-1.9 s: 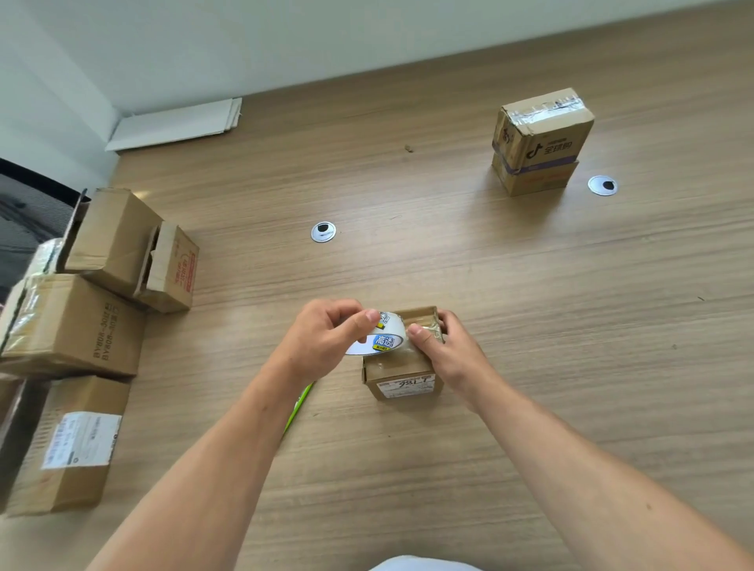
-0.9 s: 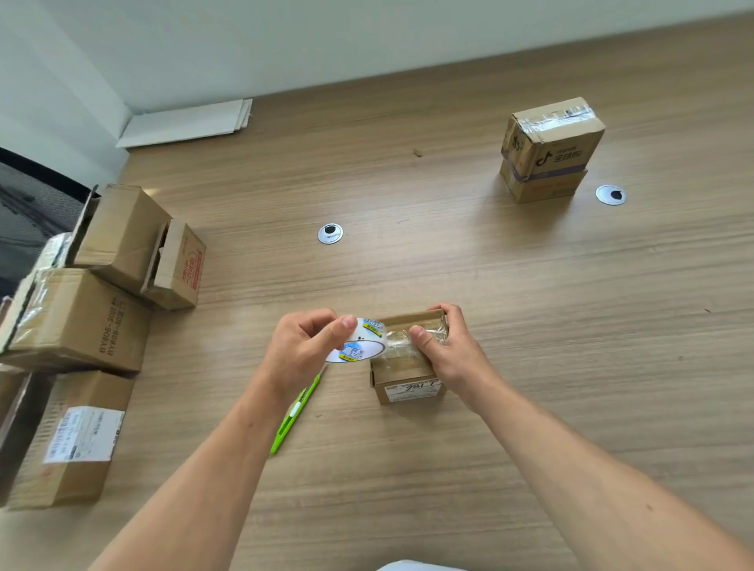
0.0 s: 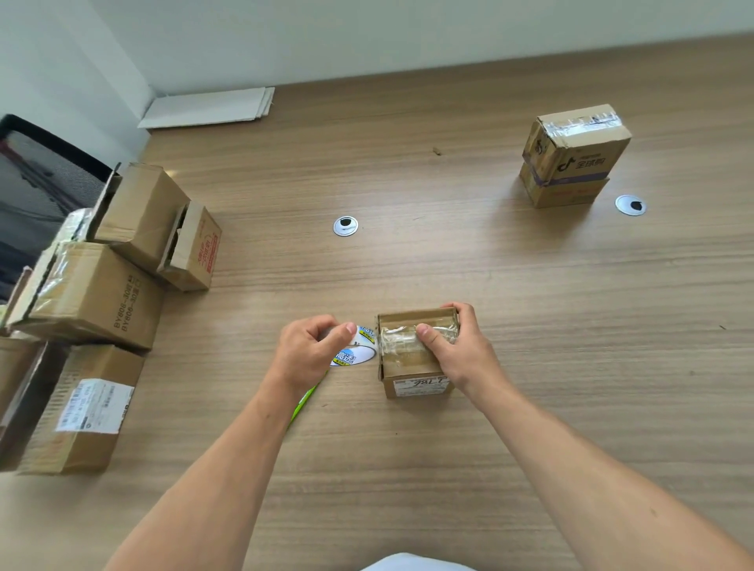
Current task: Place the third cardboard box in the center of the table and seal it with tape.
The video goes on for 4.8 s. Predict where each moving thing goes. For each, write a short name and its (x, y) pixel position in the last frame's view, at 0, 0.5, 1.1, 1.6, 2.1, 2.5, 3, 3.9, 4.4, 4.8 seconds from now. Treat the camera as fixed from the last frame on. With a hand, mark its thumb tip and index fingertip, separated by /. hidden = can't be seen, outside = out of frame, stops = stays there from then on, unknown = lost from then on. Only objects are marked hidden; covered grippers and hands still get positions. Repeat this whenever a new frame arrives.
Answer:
roll of clear tape: (351, 345) (364, 354) (360, 357) stops
green utility knife: (305, 400) hidden hidden (304, 389) (309, 323) (326, 317) (338, 311) (305, 349) (300, 399) (298, 403)
left hand: (352, 326)/(332, 350) (364, 338)/(348, 364) (353, 339)/(359, 354) (317, 393)/(307, 379) (312, 328)/(320, 317) (352, 327)/(348, 318) (361, 322)/(357, 314) (317, 351)/(310, 345) (323, 363)/(310, 361) (374, 350)/(385, 342)

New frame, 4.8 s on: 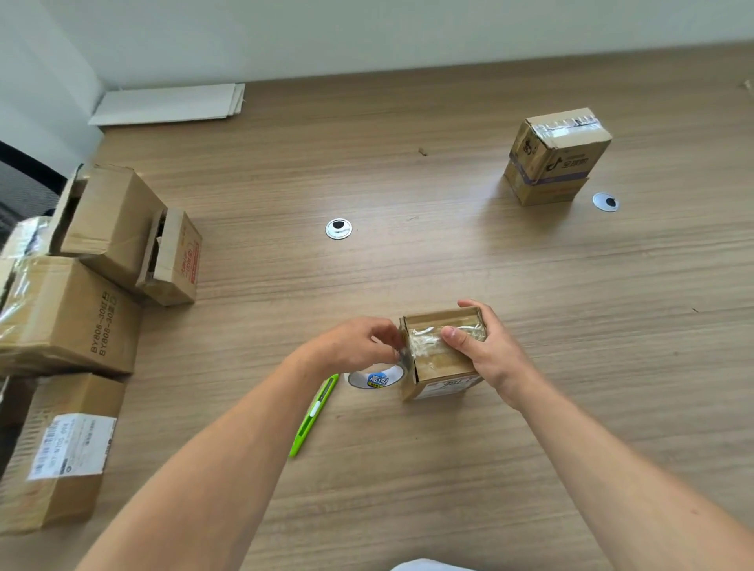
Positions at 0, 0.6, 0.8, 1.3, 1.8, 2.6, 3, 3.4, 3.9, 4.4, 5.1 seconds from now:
roll of clear tape: (375, 369) (368, 390) (351, 403) (354, 395) (323, 412) (291, 414) (264, 423) (249, 423) (246, 426) (243, 417) (243, 417)
left hand: (394, 355)/(404, 346) (380, 358)/(382, 358) (359, 369)/(363, 370) (334, 355)/(348, 357) (308, 366)/(326, 364) (283, 396)/(277, 412) (264, 432)/(270, 414) (238, 432)/(238, 443) (235, 444)/(237, 432) (232, 434)/(226, 438) (262, 353)/(269, 355)
right hand: (441, 329)/(453, 301) (434, 327)/(449, 304) (433, 327)/(451, 304) (375, 337)/(369, 325) (323, 365)/(330, 373) (295, 357)/(292, 368) (269, 346)/(271, 350) (246, 364)/(246, 360) (251, 367)/(259, 352) (264, 364)/(269, 365) (303, 353)/(304, 356)

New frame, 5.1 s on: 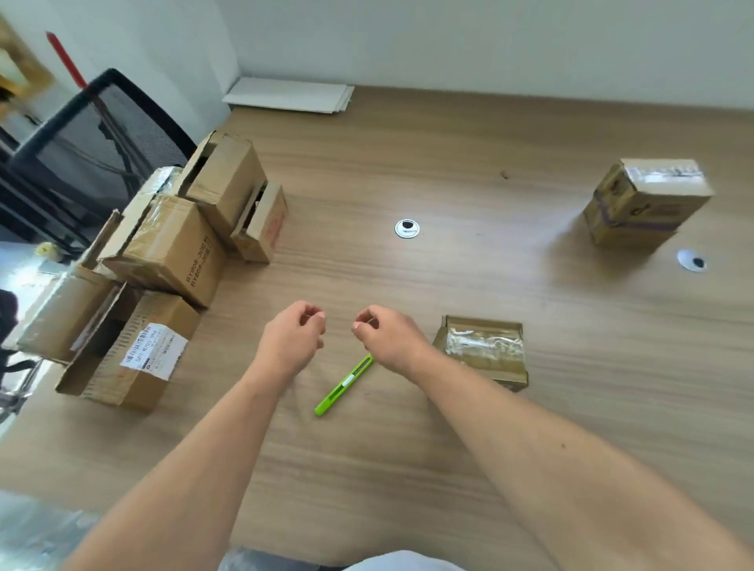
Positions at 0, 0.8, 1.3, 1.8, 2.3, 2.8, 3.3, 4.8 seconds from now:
small taped cardboard box with white label: (483, 351) (479, 361) (473, 359) (474, 360) (472, 360) (470, 361) (474, 360) (468, 366)
left hand: (320, 315)/(324, 319) (489, 332)/(474, 335) (444, 330)/(456, 352) (462, 323)/(454, 361) (443, 326)/(462, 344) (452, 349)/(463, 350) (473, 342)/(457, 355) (414, 353)/(428, 353)
right hand: (354, 323)/(354, 327) (484, 332)/(496, 335) (515, 329)/(491, 341) (495, 333)/(495, 345) (510, 326)/(491, 333) (494, 345)/(489, 338) (501, 344)/(496, 357) (512, 347)/(495, 354)

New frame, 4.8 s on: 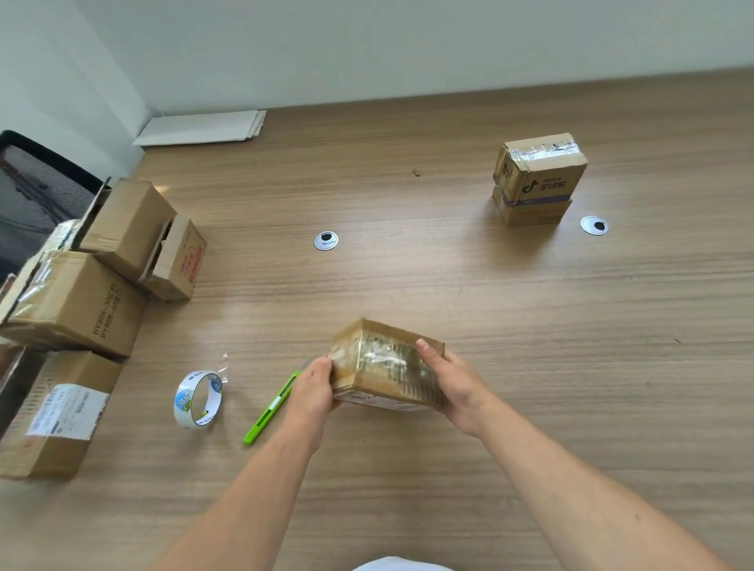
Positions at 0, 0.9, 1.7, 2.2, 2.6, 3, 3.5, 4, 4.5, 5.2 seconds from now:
small taped cardboard box with white label: (385, 366) (370, 377) stops
left hand: (330, 364)/(344, 361) (341, 363)/(334, 396) (333, 354)/(329, 386) (367, 374)/(356, 375) (338, 384)/(350, 378) (364, 360)/(355, 377) (337, 374)/(347, 380) (333, 336)/(343, 371) (331, 383)/(345, 373) (369, 379)/(360, 372)
right hand: (413, 341)/(407, 350) (402, 353)/(409, 374) (399, 346)/(408, 364) (376, 369)/(407, 354) (403, 360)/(412, 342) (376, 360)/(408, 356) (402, 352)/(399, 366) (408, 336)/(411, 365) (414, 377)/(404, 362) (377, 373)/(409, 357)

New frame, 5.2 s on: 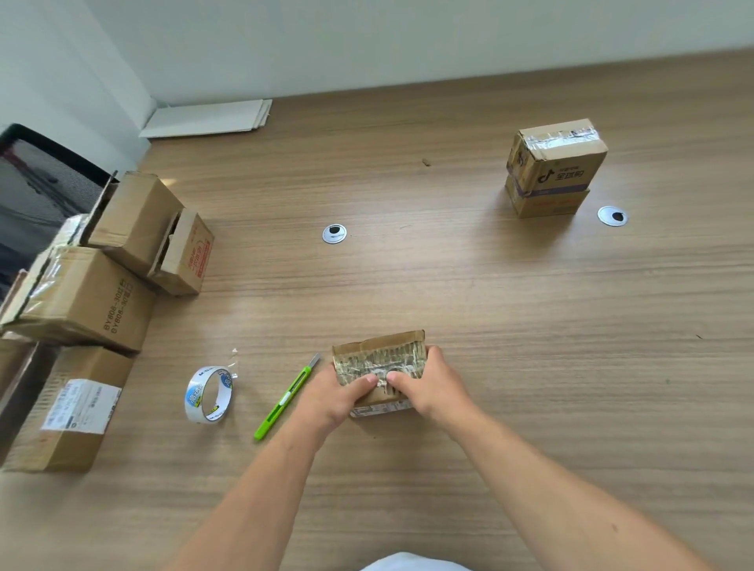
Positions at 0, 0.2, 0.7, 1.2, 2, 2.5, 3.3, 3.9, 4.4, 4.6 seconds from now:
small taped cardboard box with white label: (381, 373) (381, 374) (380, 371) (393, 347) (384, 357) stops
left hand: (380, 376)/(371, 369) (363, 381)/(363, 375) (347, 384)/(356, 370) (343, 362)/(348, 347) (358, 338)/(365, 354) (365, 327)/(358, 354) (362, 322)/(354, 344) (357, 332)/(359, 344) (345, 335)/(354, 350) (328, 341)/(346, 353)
right hand: (388, 370)/(420, 353) (404, 370)/(416, 361) (425, 367)/(410, 354) (423, 320)/(411, 327) (396, 332)/(397, 339) (388, 323)/(394, 332) (397, 317)/(395, 337) (407, 338)/(393, 340) (413, 342)/(401, 336) (435, 339)/(432, 341)

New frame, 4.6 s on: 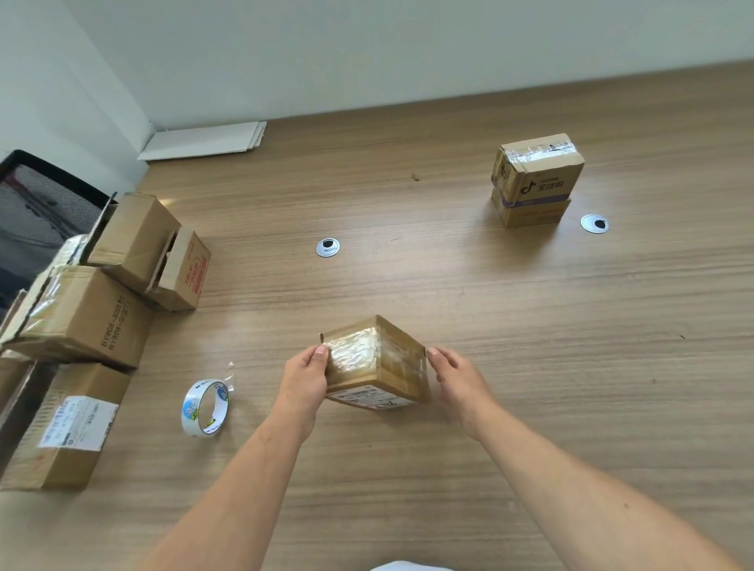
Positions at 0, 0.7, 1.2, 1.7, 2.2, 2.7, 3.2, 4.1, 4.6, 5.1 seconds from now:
small taped cardboard box with white label: (373, 364) (374, 375) (369, 377) (369, 379) (370, 378) (372, 379) (370, 379) (370, 378) (369, 376) (372, 363)
left hand: (321, 350)/(339, 362) (318, 355)/(338, 361) (360, 366)/(349, 369) (342, 365)/(345, 381) (325, 361)/(344, 373) (325, 376)/(338, 365) (325, 375)/(341, 368) (335, 379)/(347, 370) (325, 376)/(339, 369) (316, 353)/(322, 351)
right hand: (426, 346)/(423, 349) (400, 350)/(416, 344) (373, 363)/(411, 356) (400, 359)/(408, 374) (402, 344)/(399, 363) (413, 364)/(407, 362) (391, 351)/(404, 356) (405, 376)/(403, 361) (425, 356)/(421, 353) (399, 339)/(391, 340)

